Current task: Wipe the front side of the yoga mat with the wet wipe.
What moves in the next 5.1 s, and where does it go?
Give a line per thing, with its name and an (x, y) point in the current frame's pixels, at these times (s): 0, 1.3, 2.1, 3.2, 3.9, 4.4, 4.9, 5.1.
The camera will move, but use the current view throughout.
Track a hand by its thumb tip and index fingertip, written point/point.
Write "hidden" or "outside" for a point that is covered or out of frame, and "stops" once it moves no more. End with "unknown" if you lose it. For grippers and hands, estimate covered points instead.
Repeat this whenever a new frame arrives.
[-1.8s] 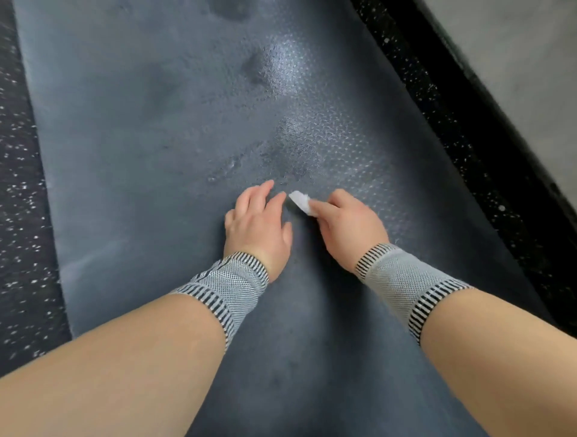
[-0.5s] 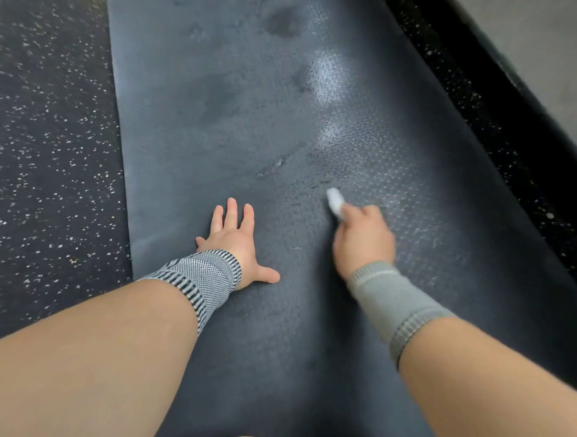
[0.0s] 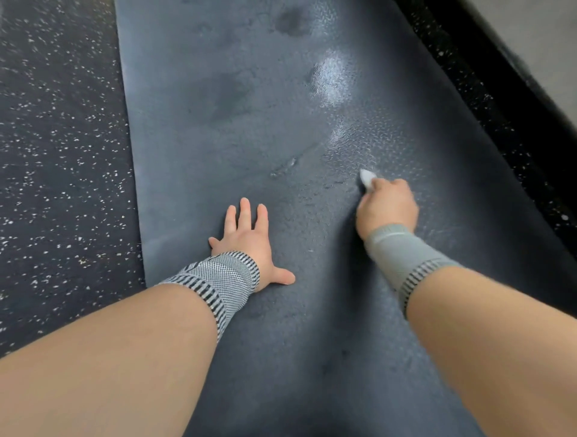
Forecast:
white wet wipe: (368, 179) (304, 235) (326, 221) (344, 220) (352, 225) (349, 227) (332, 229) (335, 223)
right hand: (372, 191)/(367, 180) (304, 248)/(298, 232) (333, 230)/(334, 227) (349, 215)/(357, 197) (309, 246)/(312, 241) (362, 221)/(360, 227) (341, 227)/(342, 226) (357, 224)/(349, 221)

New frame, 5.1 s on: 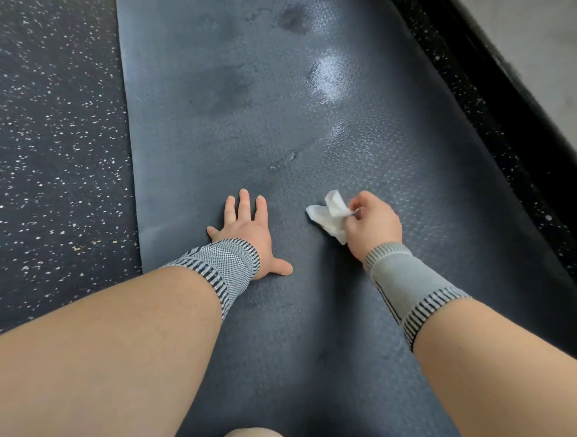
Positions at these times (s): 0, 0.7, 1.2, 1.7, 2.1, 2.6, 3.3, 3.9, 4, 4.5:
white wet wipe: (333, 216) (296, 223) (279, 224) (278, 220) (261, 196) (241, 176) (248, 211) (179, 193) (179, 203) (172, 208)
left hand: (289, 272)/(258, 196) (291, 272)/(258, 195) (292, 272)/(259, 194) (290, 270)/(261, 195) (233, 263)/(197, 198) (231, 266)/(199, 198) (239, 237)/(247, 206) (173, 210)/(184, 194) (182, 213)/(179, 207) (155, 215)/(159, 209)
right hand: (354, 218)/(346, 215) (307, 242)/(287, 222) (284, 243)/(278, 233) (289, 225)/(284, 223) (269, 213)/(257, 195) (252, 198)/(238, 181) (252, 234)/(252, 230) (256, 231)/(259, 227) stops

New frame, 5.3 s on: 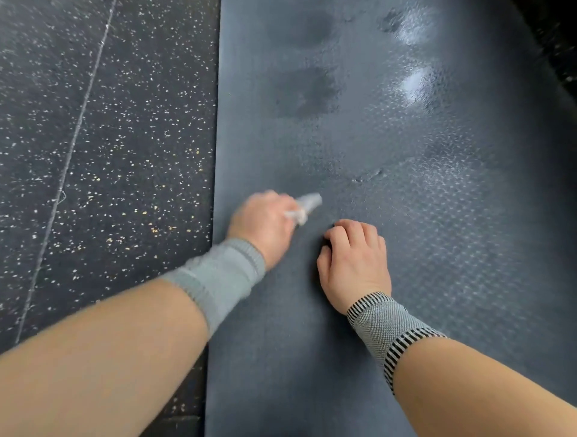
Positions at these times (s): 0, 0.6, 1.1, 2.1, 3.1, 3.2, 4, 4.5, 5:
white wet wipe: (305, 207) (318, 233) (332, 195) (320, 209) (362, 168) (388, 190) (443, 200) (447, 180) (459, 179)
left hand: (284, 215)/(296, 215) (304, 245)/(316, 236) (319, 206)/(331, 191) (311, 227)/(315, 213) (353, 184)/(356, 177) (377, 205)/(396, 181) (381, 202)/(381, 186) (382, 206)/(387, 179) (383, 208)/(389, 183)
right hand: (328, 249)/(332, 243) (330, 249)/(332, 243) (331, 250)/(333, 245) (368, 247)/(386, 211) (387, 248)/(400, 222) (387, 246)/(404, 217) (454, 214)/(451, 207) (458, 197)/(451, 187) (464, 194)/(465, 191)

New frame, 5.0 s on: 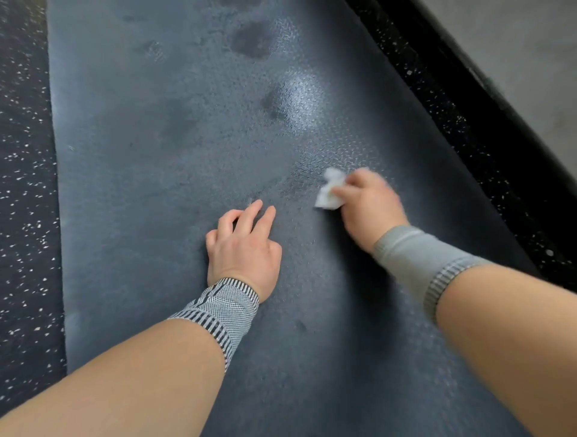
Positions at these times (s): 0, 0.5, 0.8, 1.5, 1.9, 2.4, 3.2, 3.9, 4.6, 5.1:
white wet wipe: (331, 190) (342, 178) (342, 178) (331, 179) (300, 186) (304, 182) (366, 150) (354, 160) (285, 183) (216, 216)
left hand: (265, 238)/(267, 209) (282, 215)/(254, 142) (280, 227)/(258, 145) (283, 229)/(262, 146) (281, 231)/(261, 146) (283, 231)/(260, 147) (283, 231)/(262, 147) (213, 249)/(175, 182) (205, 270)/(169, 193) (199, 237)/(182, 185)
right hand: (339, 203)/(339, 200) (354, 186)/(348, 179) (346, 189)/(340, 183) (340, 184)/(337, 178) (312, 192)/(300, 175) (314, 189)/(306, 184) (370, 157)/(374, 156) (357, 170)/(358, 166) (286, 201)/(282, 195) (230, 228)/(235, 219)

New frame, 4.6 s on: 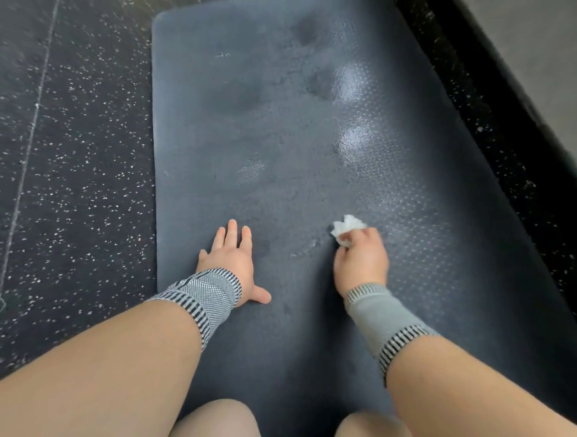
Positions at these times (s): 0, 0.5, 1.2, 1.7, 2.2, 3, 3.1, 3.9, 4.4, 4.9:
white wet wipe: (347, 229) (282, 251) (197, 256) (164, 231) (260, 229) (198, 210) (174, 211) (243, 195) (183, 198) (196, 209)
left hand: (268, 297)/(243, 223) (268, 270)/(258, 221) (202, 266)/(197, 253) (152, 243)/(160, 238) (259, 236)/(259, 227) (183, 222)/(187, 215) (166, 223)/(168, 217) (242, 211)/(248, 207) (184, 215)/(189, 208) (187, 220)/(188, 216)
right hand: (347, 247)/(342, 238) (293, 264)/(299, 256) (286, 263)/(300, 247) (288, 264)/(302, 246) (288, 264)/(302, 245) (288, 265)/(301, 246) stops

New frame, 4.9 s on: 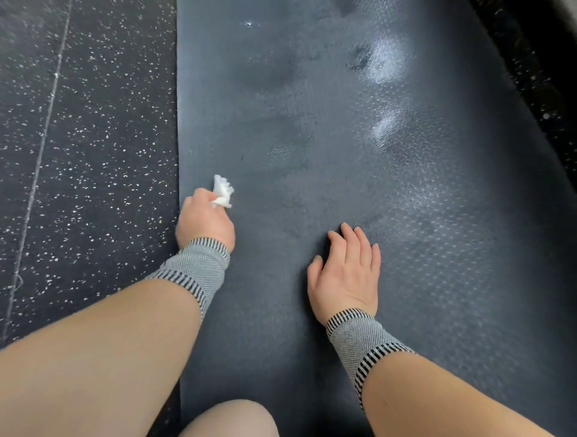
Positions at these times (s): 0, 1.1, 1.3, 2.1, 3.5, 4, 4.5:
white wet wipe: (222, 192) (336, 186) (299, 166) (391, 197) (439, 161) (439, 166) (404, 166)
left hand: (212, 204)/(212, 200) (314, 190)/(315, 187) (288, 173)/(286, 175) (386, 209)/(383, 207) (389, 135)/(388, 124) (381, 150)/(387, 125) (385, 151)/(394, 127)
right hand: (320, 262)/(335, 238) (390, 236)/(399, 216) (388, 238)/(398, 217) (394, 236)/(396, 210) (437, 166)/(441, 169) (434, 175)/(438, 174) (401, 168)/(400, 175)

